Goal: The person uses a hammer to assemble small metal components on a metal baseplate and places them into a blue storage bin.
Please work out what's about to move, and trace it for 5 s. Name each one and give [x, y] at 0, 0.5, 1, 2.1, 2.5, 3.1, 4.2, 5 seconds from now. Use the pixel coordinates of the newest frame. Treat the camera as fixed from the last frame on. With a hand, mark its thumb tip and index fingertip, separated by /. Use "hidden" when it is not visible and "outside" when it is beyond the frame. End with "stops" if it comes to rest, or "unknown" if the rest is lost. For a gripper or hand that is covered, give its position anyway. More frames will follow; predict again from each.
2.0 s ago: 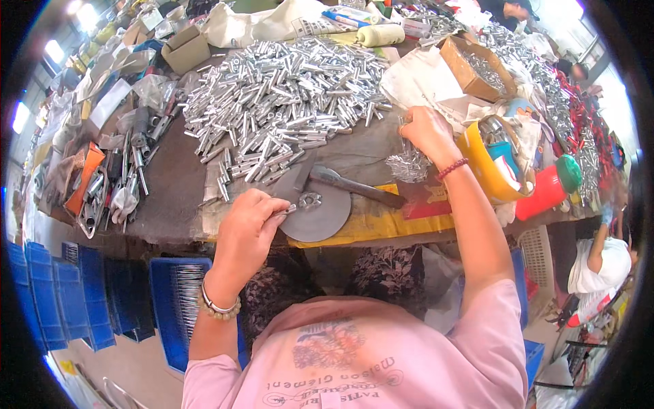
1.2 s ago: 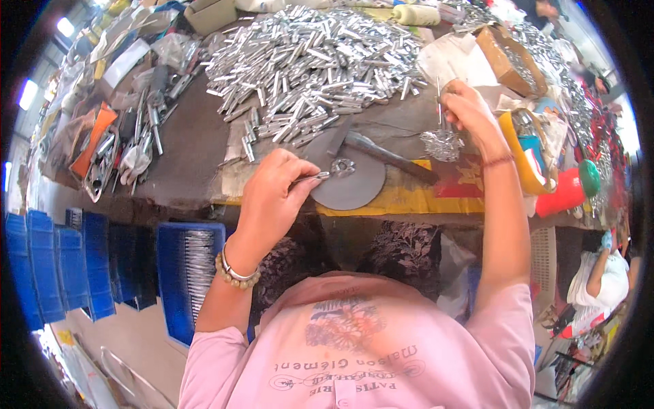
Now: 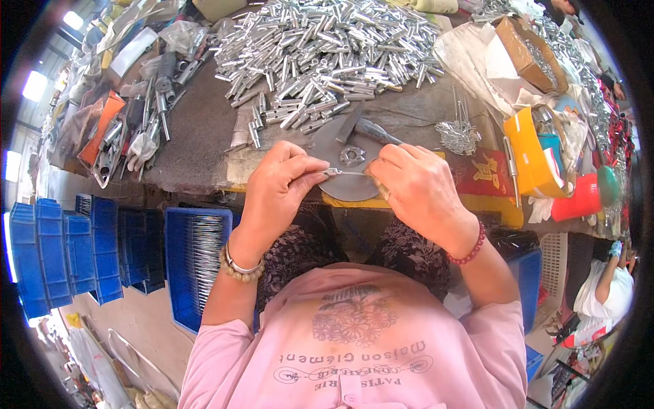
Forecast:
hammer with dark handle: [376, 133] [376, 133] [376, 133] [376, 133] [376, 133] [376, 133] [372, 166] [372, 167]
right hand: [382, 181]/[380, 177] [391, 170]/[386, 167] [450, 148]/[444, 145] [340, 161]/[324, 138] [341, 160]/[321, 137] [342, 169]/[318, 150] [406, 196]/[393, 182] [400, 200]/[386, 180]

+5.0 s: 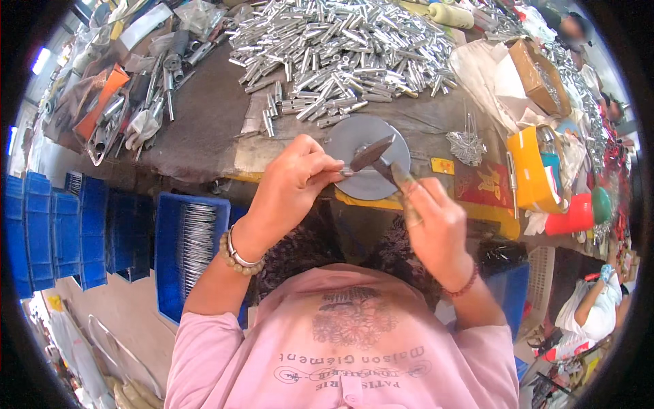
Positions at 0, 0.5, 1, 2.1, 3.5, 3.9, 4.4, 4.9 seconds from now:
hammer with dark handle: [384, 169] [402, 146] stops
short silver metal tube: [344, 171] [342, 176] [341, 183] [189, 273] hidden hidden hidden hidden
thin metal rod: [370, 184] [368, 188] [352, 221] hidden hidden hidden hidden hidden
short silver metal tube: hidden hidden hidden hidden [285, 136] [337, 165] [340, 166] [343, 166]
left hand: [334, 180]/[339, 167] [329, 179]/[336, 165] [330, 197]/[317, 164] [192, 271]/[183, 272] [280, 149]/[280, 121] [325, 170]/[333, 157] [334, 173]/[332, 160] [333, 170]/[333, 160]
right hand: [409, 203]/[399, 182] [393, 205]/[394, 195] [358, 245]/[350, 238] [409, 178]/[406, 163] [466, 107]/[469, 90] [454, 111]/[448, 99] [386, 181]/[382, 175] [383, 176]/[382, 173]

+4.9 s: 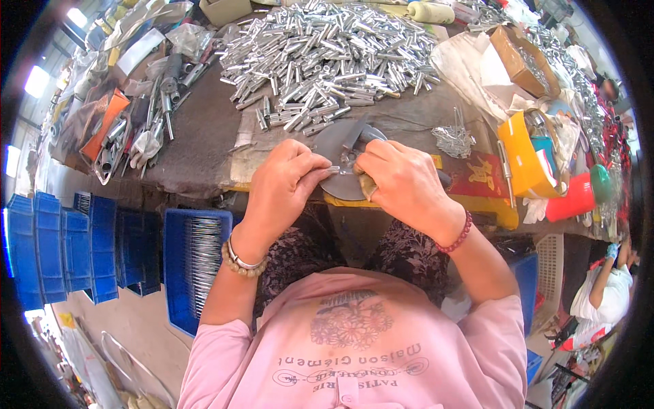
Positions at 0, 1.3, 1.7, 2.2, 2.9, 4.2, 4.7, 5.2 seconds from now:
thin metal rod: [348, 172] [347, 176] [347, 177] [346, 178] hidden hidden [367, 174] hidden
left hand: [322, 174]/[322, 165] [320, 181]/[321, 171] [322, 180]/[325, 172] [317, 180]/[316, 172] [313, 186]/[313, 177] [299, 189]/[302, 179] [324, 180]/[326, 170] [327, 179]/[329, 170]
right hand: [370, 177]/[369, 173] [365, 180]/[364, 176] [449, 142]/[452, 139] [422, 145]/[425, 137] [469, 186]/[479, 175] [469, 192]/[475, 180] [409, 178]/[398, 150] [352, 169]/[344, 137]

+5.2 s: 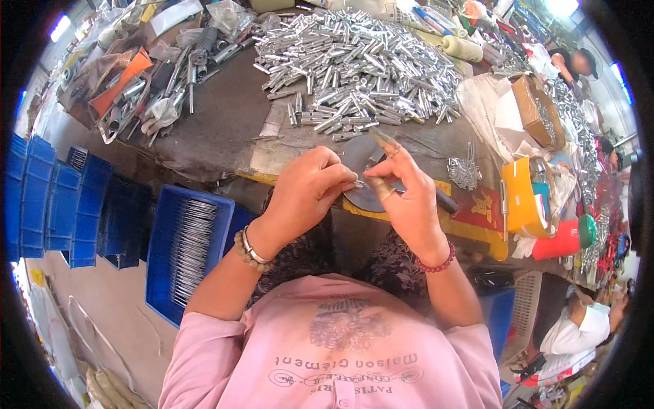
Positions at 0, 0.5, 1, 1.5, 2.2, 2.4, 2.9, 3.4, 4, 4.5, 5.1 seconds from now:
hammer with dark handle: [441, 198] [441, 198] [441, 198] [441, 198] [392, 184] [418, 176] [392, 184] [409, 163] stops
short silver metal tube: [359, 184] [359, 183] [358, 184] [357, 184] [355, 182] [355, 182] [356, 183] [354, 188] [353, 198] [218, 210] [182, 265]
thin metal rod: hidden hidden hidden [382, 188] [385, 187] [386, 187] [412, 186] [382, 194] [357, 235] [239, 238] hidden
left hand: [346, 186]/[351, 177] [348, 187]/[350, 179] [347, 186]/[352, 176] [348, 186]/[349, 178] [341, 185]/[347, 176] [341, 184]/[348, 176] [346, 189]/[349, 178] [342, 189]/[348, 179] [344, 207]/[336, 176] [223, 220]/[212, 209] [184, 264]/[175, 265]
right hand: [373, 181]/[373, 149] [375, 179]/[373, 149] [373, 176]/[367, 149] [383, 186]/[382, 152] [412, 211]/[400, 195] [428, 208]/[421, 189] [410, 217]/[399, 196] [404, 208]/[407, 194] [357, 258]/[350, 245] [388, 210]/[387, 191] [392, 206]/[392, 189]

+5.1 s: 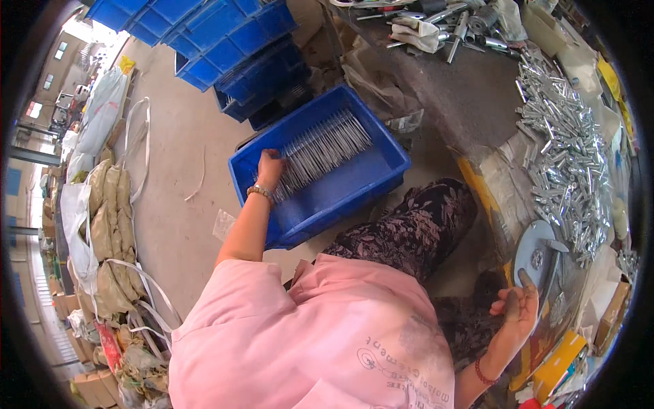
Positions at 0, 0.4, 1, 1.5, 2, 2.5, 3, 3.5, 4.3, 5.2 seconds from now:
short silver metal tube: hidden hidden [525, 177] [522, 227] [512, 243] [514, 248] [510, 247] [512, 249] stops
left hand: [286, 159]/[276, 153] [292, 121]/[285, 117] [518, 186]/[531, 175] [518, 233]/[526, 217] [506, 242]/[512, 235] [508, 247]/[515, 241] [500, 243]/[512, 241] [504, 245]/[514, 243] stops
right hand: [514, 289]/[520, 274] [496, 289]/[499, 280] [532, 316]/[539, 304] [563, 290]/[565, 293] [520, 289]/[526, 284] [521, 283]/[525, 278] [521, 274]/[522, 271] [552, 301]/[555, 296] [527, 267]/[551, 243] [540, 285]/[557, 269]

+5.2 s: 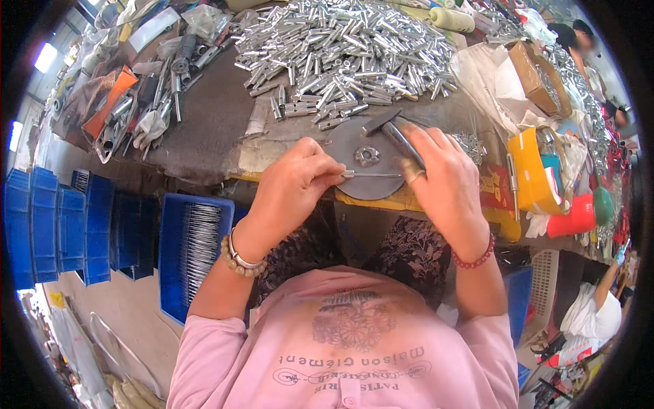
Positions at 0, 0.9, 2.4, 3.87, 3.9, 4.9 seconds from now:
hammer with dark handle: [403, 142] [399, 161] [403, 143] stops
short silver metal tube: [346, 174] [347, 174] [203, 228] hidden hidden hidden
thin metal rod: [377, 175] [381, 176] [227, 246] hidden hidden hidden
short silver metal tube: hidden hidden hidden [267, 115] [266, 114] [347, 172]
left hand: [334, 179]/[336, 170] [334, 182]/[338, 170] [213, 235]/[194, 227] [269, 127]/[264, 106] [268, 127]/[263, 108] [337, 179]/[330, 168]
right hand: [408, 163]/[403, 135] [408, 189]/[404, 155] [405, 172]/[407, 157] [419, 203]/[417, 185] [432, 199]/[430, 181] [405, 167]/[403, 159]

